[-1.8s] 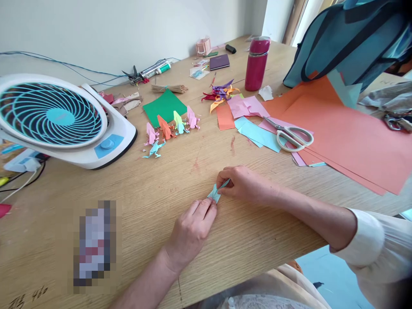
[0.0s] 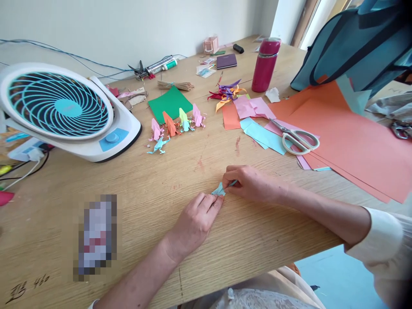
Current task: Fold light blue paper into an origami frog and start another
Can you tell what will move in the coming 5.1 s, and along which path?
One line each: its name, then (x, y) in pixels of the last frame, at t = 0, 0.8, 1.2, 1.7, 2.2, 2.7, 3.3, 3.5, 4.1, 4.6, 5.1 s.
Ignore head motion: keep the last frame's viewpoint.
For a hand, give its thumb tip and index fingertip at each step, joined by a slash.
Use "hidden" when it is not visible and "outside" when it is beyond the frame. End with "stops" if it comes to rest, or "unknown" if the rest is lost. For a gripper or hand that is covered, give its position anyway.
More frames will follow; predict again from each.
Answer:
right hand: (231, 187)/(228, 192) (230, 188)/(236, 197) (233, 194)/(239, 202) (235, 194)/(241, 204) (237, 195)/(237, 201) (240, 197)/(236, 200) (240, 196)/(237, 199) (240, 196)/(236, 200) (237, 196)/(241, 201) (241, 198)/(242, 201) (251, 201)/(246, 204)

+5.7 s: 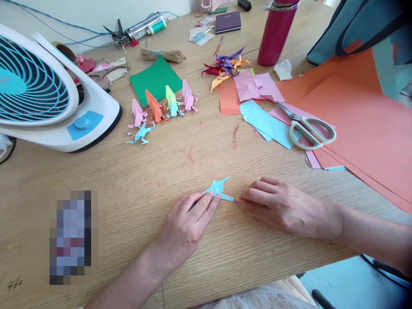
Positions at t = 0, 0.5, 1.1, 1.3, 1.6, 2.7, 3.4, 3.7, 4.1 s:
light blue folded origami paper: (216, 189) (216, 188) (208, 191) (208, 206) (207, 200) stops
left hand: (207, 212)/(221, 197) (205, 213)/(221, 198) (208, 210)/(214, 204) (202, 209)/(211, 209) (201, 203)/(203, 196) (201, 194)/(203, 193) (200, 193)/(200, 197) (202, 193)/(201, 198) (203, 196)/(202, 198)
right hand: (252, 209)/(248, 210) (256, 213)/(239, 205) (241, 215)/(222, 210) (224, 222)/(203, 214) (212, 216)/(206, 207) (212, 202)/(215, 211) (221, 207)/(218, 211) stops

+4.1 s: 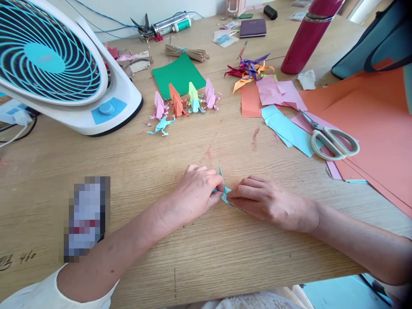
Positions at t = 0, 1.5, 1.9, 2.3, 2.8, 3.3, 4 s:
light blue folded origami paper: (225, 196) (221, 189) (221, 189) (220, 186) (219, 187) (219, 187) (222, 191)
left hand: (220, 193)/(219, 195) (212, 207)/(224, 197) (210, 206)/(223, 196) (207, 201)/(224, 190) (207, 204)/(222, 189) (212, 202)/(223, 193) (213, 204)/(222, 195)
right hand: (240, 206)/(236, 209) (238, 205)/(232, 203) (236, 204)/(229, 201) (235, 204)/(228, 200) (236, 203)/(227, 201) (236, 205)/(226, 202) (238, 206)/(226, 206)

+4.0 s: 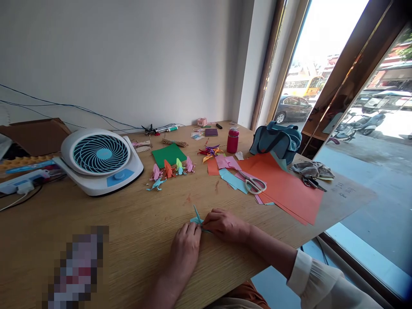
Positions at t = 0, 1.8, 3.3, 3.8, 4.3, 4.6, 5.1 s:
light blue folded origami paper: (199, 221) (205, 226) (196, 203) (194, 207) (196, 205) (196, 206) (194, 209)
left hand: (194, 233)/(200, 228) (197, 237)/(203, 227) (197, 204)/(195, 208) (195, 207)/(193, 213) (190, 209)/(191, 209) (191, 211)/(191, 211) (191, 213)/(192, 215)
right hand: (209, 228)/(202, 232) (231, 235)/(218, 232) (194, 203)/(197, 206) (192, 212)/(195, 209) (195, 209)/(200, 211) (196, 210)/(199, 210) (195, 212)/(196, 215)

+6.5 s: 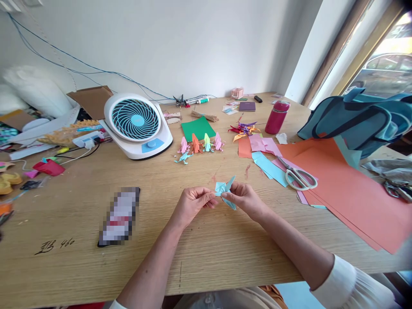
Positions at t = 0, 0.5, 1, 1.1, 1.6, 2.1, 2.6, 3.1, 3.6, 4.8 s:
light blue folded origami paper: (223, 190) (225, 187) (222, 196) (221, 197) (216, 194) (219, 193) (219, 195) (219, 198) (215, 190) (219, 184)
left hand: (216, 193)/(217, 198) (213, 191)/(213, 198) (222, 197)/(227, 193) (221, 198)/(227, 194) (218, 194)/(215, 192) (220, 194)/(215, 191) (222, 194)/(214, 193) (223, 197)/(215, 194) (214, 190)/(208, 187) (221, 196)/(219, 198)

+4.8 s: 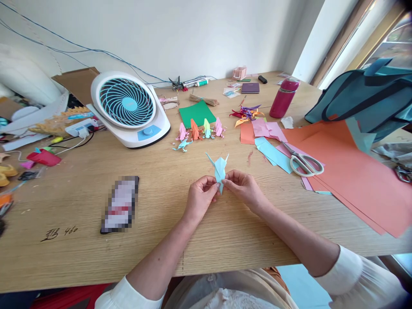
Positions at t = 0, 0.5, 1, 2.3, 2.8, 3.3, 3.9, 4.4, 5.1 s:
light blue folded origami paper: (220, 172) (219, 173) (215, 173) (210, 173) (211, 172) (217, 183) (218, 184) (219, 183) (220, 172)
left hand: (221, 183)/(219, 185) (223, 181)/(220, 182) (222, 181)/(218, 184) (217, 179)/(217, 179) (215, 179)/(201, 181) (218, 191)/(219, 193) (214, 199)/(224, 196) (216, 194)/(224, 192) (217, 170)/(217, 171)
right hand: (221, 180)/(223, 183) (220, 185)/(220, 188) (220, 186)/(219, 189) (217, 190)/(217, 194) (221, 195)/(223, 186) (226, 206)/(215, 194) (228, 205)/(219, 196) (229, 193)/(223, 193) (224, 178)/(222, 176)

